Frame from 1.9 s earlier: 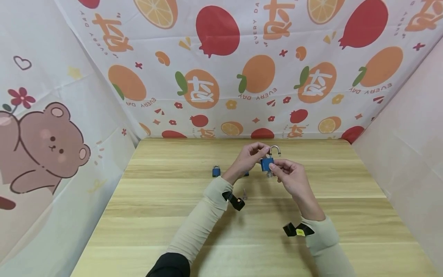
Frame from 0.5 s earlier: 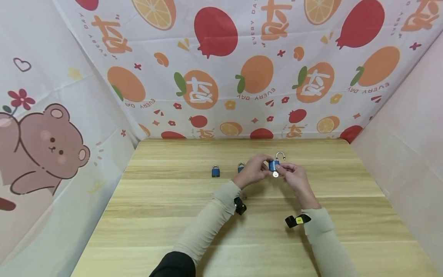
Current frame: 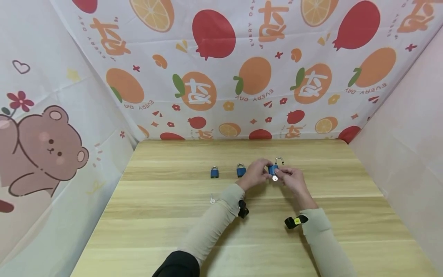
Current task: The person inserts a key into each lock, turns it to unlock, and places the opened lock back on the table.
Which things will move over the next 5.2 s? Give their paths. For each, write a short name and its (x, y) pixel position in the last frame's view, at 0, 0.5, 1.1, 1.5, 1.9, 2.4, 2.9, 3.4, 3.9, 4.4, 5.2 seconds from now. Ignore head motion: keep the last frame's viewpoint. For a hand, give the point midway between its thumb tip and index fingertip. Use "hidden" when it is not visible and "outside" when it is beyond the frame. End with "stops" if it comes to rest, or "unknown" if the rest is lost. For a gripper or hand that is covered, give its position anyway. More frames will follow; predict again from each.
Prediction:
left hand: (261, 171) (260, 173) (260, 174) (259, 174) (259, 175) (259, 174) (259, 175) (259, 174) (258, 171) (258, 170) (254, 163)
right hand: (265, 170) (264, 172) (263, 176) (262, 177) (262, 178) (262, 177) (262, 176) (262, 176) (263, 174) (264, 173) (267, 158)

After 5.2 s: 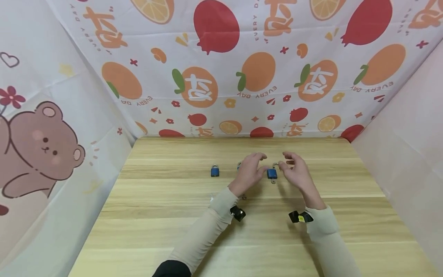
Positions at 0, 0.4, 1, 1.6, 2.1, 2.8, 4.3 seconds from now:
left hand: (257, 163) (251, 168) (250, 178) (239, 188) (235, 194) (232, 202) (231, 197)
right hand: (270, 158) (268, 156) (266, 158) (259, 166) (260, 171) (277, 174) (279, 177)

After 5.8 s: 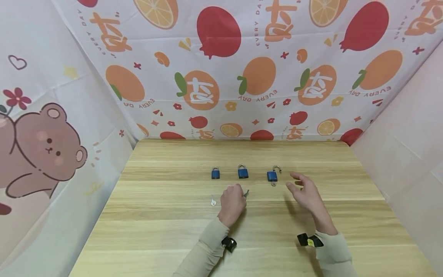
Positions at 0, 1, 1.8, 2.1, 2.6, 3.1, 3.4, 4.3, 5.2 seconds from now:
silver key: (246, 194) (242, 177) (244, 168) (245, 168) (247, 167) (248, 166) (250, 165) stops
left hand: (230, 201) (231, 180) (232, 172) (232, 171) (234, 170) (236, 169) (238, 169) (240, 169) (242, 169)
right hand: (278, 179) (273, 175) (263, 170) (258, 171) (253, 170) (245, 168) stops

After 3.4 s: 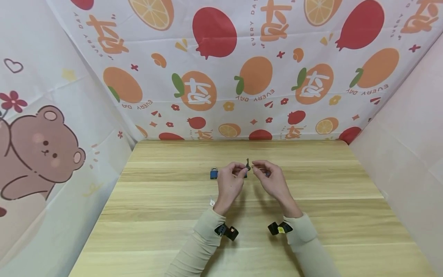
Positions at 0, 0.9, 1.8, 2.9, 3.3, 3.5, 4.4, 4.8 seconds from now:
silver key: (248, 165) (250, 165) (251, 165) (259, 162) (261, 163) (263, 162) (274, 163) (276, 162)
right hand: (241, 166) (239, 167) (240, 167) (248, 162) (250, 163) (252, 163) (263, 163) (266, 163)

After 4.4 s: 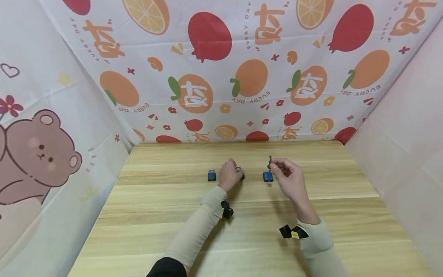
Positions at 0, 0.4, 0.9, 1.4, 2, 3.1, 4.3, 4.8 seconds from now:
blue padlock: (241, 175) (240, 175) (241, 175) (242, 175) (241, 174) (241, 174) (244, 162) (248, 155)
left hand: (228, 170) (227, 172) (228, 175) (229, 175) (227, 175) (230, 172) (234, 160) (235, 152)
right hand: (260, 164) (262, 164) (265, 163) stops

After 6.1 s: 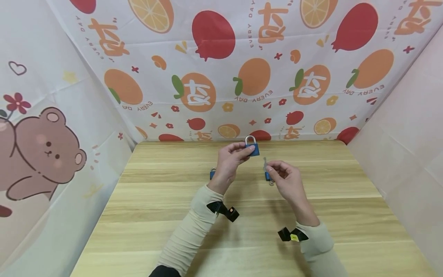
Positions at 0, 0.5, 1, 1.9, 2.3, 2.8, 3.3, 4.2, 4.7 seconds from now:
silver key: (265, 165) (261, 164) (256, 165) (256, 165) (258, 165) stops
right hand: (255, 167) (251, 167) (247, 167) (246, 165) (248, 165) (248, 164) (248, 163) stops

